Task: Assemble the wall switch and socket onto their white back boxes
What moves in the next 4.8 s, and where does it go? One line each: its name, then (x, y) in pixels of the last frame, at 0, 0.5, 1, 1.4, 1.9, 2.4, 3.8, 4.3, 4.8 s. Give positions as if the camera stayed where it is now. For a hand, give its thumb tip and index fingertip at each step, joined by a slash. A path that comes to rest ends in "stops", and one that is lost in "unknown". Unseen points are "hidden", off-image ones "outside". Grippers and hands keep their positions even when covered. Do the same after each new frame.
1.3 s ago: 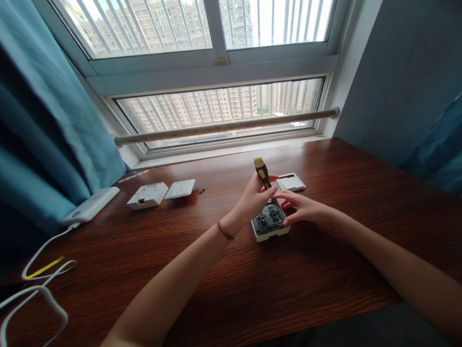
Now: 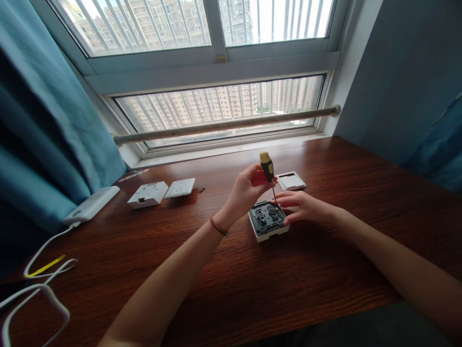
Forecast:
yellow and black screwdriver: (270, 177) (272, 180) (266, 175) (265, 175) (266, 176) (267, 176) (268, 185) (269, 186) (274, 188)
right hand: (286, 226)/(271, 204) (285, 227)/(274, 207) (277, 214)/(272, 194) (281, 221)/(267, 200) (274, 209)/(276, 214) (274, 210)/(273, 215) (283, 243)/(266, 207) (283, 240)/(265, 203) (282, 238)/(267, 203)

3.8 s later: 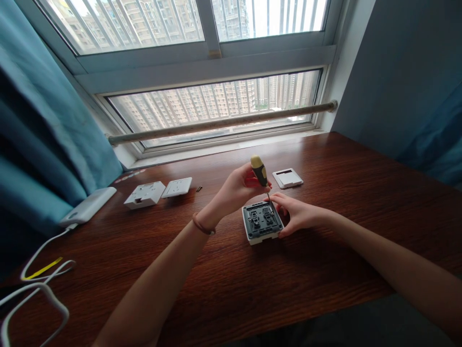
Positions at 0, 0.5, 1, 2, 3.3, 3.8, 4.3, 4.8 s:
left hand: (271, 191)/(267, 180) (273, 191)/(266, 180) (285, 193)/(270, 189) (274, 182)/(267, 175) (270, 189)/(269, 171) (278, 186)/(271, 175) (270, 185)/(268, 169) (280, 193)/(272, 180)

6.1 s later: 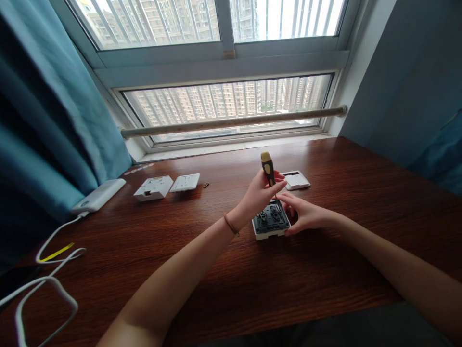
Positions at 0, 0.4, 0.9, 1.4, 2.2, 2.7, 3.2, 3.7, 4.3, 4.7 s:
left hand: (287, 183)/(282, 176) (286, 188)/(282, 177) (294, 187)/(287, 179) (286, 193)/(292, 183) (279, 184)/(278, 171) (293, 189)/(287, 172) (288, 191)/(283, 183) (291, 190)/(289, 178) (293, 192)/(285, 185) (286, 187)/(282, 176)
right hand: (287, 236)/(271, 200) (287, 237)/(271, 200) (286, 236)/(271, 201) (287, 236)/(271, 200) (286, 236)/(270, 200) (286, 236)/(271, 200) (286, 236)/(271, 200) (286, 236)/(270, 200) (286, 235)/(271, 201) (290, 219)/(277, 180)

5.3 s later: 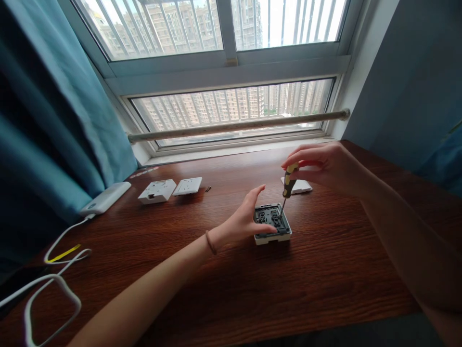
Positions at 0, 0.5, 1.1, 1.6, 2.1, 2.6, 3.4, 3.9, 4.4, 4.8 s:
left hand: (277, 230)/(270, 187) (272, 238)/(266, 205) stops
right hand: (287, 177)/(282, 172) (275, 181)/(273, 169) (277, 177)/(283, 165) (292, 173)/(283, 162) (279, 174)/(285, 179) (298, 165)/(279, 169) (290, 159)/(288, 165) (286, 175)/(276, 177) (298, 155)/(280, 165) (293, 164)/(284, 168)

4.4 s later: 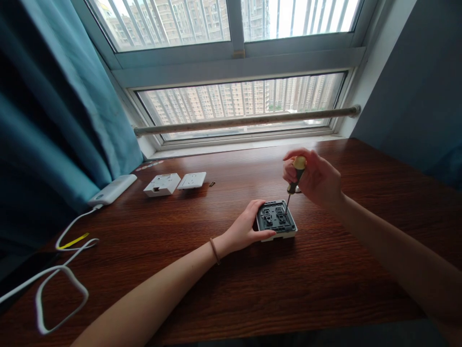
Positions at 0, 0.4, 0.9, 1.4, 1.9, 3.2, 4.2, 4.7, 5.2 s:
right hand: (308, 150)/(288, 161) (302, 160)/(292, 164) (294, 167)/(297, 155) (313, 161)/(298, 166) (298, 177)/(300, 167) (291, 164)/(297, 155) (288, 176)/(304, 176) (299, 162)/(289, 155) (286, 171)/(289, 155)

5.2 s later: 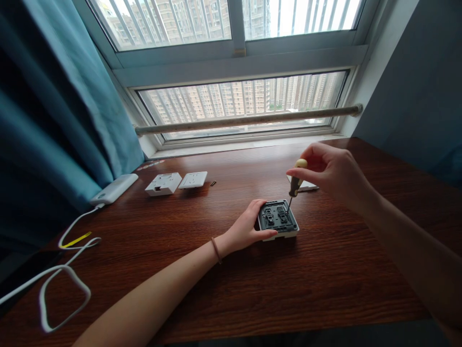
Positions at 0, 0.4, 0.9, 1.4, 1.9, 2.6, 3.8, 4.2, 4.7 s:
yellow and black screwdriver: (295, 186) (297, 182) (298, 182) (297, 181) (295, 179) (309, 175) (296, 199) stops
right hand: (288, 170)/(291, 154) (306, 170)/(287, 156) (296, 172)/(304, 168) (288, 164)/(287, 156) (289, 178)/(296, 164) (297, 157)/(299, 155) (282, 190)/(288, 186) (281, 189)/(287, 185) (298, 165)/(298, 168)

